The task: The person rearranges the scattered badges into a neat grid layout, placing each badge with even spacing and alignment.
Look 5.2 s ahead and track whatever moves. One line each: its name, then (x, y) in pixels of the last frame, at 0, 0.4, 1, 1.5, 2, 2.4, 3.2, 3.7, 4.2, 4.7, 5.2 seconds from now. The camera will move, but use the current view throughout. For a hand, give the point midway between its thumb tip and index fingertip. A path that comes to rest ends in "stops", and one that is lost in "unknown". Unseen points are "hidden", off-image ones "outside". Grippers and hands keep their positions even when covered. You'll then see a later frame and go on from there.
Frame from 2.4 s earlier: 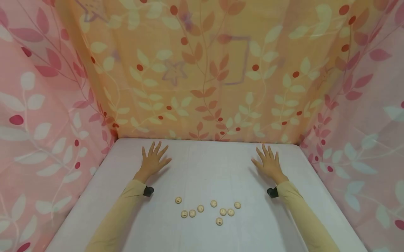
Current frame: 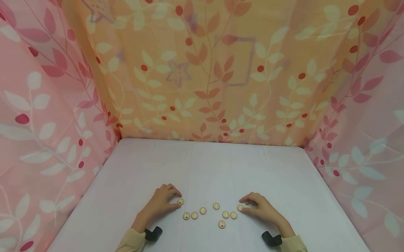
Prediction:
round gold badge: (181, 202) (181, 201) (181, 201) (184, 194) (187, 184) (188, 176) (188, 167) stops
left hand: (179, 203) (179, 204) (179, 203) (183, 196) (186, 185) (187, 178) (187, 167) (187, 167) (186, 170) (185, 177) (184, 185)

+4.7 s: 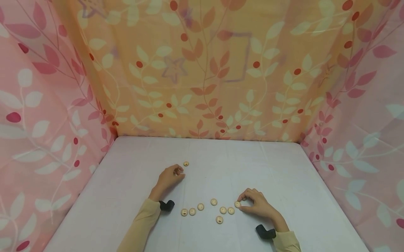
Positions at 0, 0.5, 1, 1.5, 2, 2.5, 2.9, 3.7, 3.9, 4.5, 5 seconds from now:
round gold badge: (184, 212) (184, 212) (184, 212) (184, 212) (184, 212) (184, 210) (183, 209) (181, 198) (179, 193) (177, 183) (177, 175)
left hand: (182, 174) (182, 182) (182, 193) (185, 204) (186, 213) (184, 212) (184, 211) (181, 200) (180, 195) (178, 184) (177, 177)

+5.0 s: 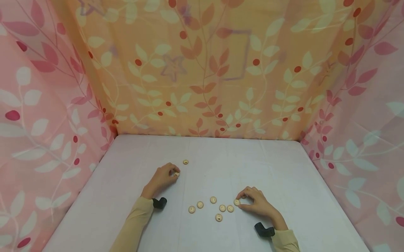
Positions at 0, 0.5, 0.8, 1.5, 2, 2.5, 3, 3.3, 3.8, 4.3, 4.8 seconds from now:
round gold badge: (177, 174) (175, 168) (174, 165) stops
left hand: (177, 175) (175, 168) (174, 165) (174, 162) (174, 162) (176, 167) (178, 178) (179, 183) (182, 190) (184, 197) (187, 203)

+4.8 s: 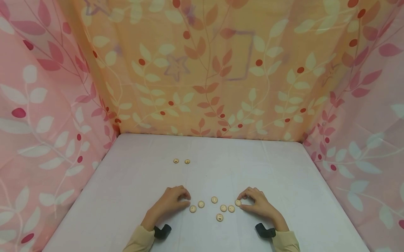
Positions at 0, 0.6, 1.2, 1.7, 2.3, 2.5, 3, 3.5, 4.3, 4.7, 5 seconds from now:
round gold badge: (193, 209) (193, 208) (192, 208) (186, 203) (179, 194) (178, 190) (174, 183) (170, 175) (166, 165) (164, 163) (164, 161)
left hand: (188, 203) (193, 212) (192, 210) (186, 205) (179, 196) (177, 193) (173, 185) (169, 176) (164, 166) (163, 163) (162, 161)

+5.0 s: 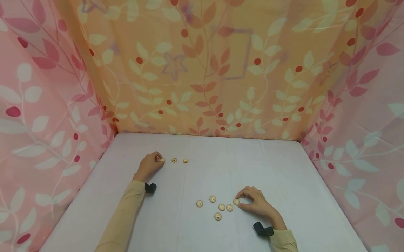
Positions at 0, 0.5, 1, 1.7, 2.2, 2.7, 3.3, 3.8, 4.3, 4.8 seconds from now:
left hand: (161, 161) (160, 160) (160, 159) (163, 162) (165, 167) (171, 174) (180, 185) (189, 195) (198, 204) (199, 205)

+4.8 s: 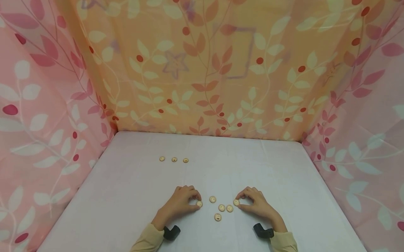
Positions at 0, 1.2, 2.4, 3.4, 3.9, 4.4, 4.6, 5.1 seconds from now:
round gold badge: (199, 203) (194, 194) (184, 176) (183, 170) stops
left hand: (199, 206) (194, 196) (184, 178) (183, 171) (183, 170) (183, 172) (183, 174) (186, 177)

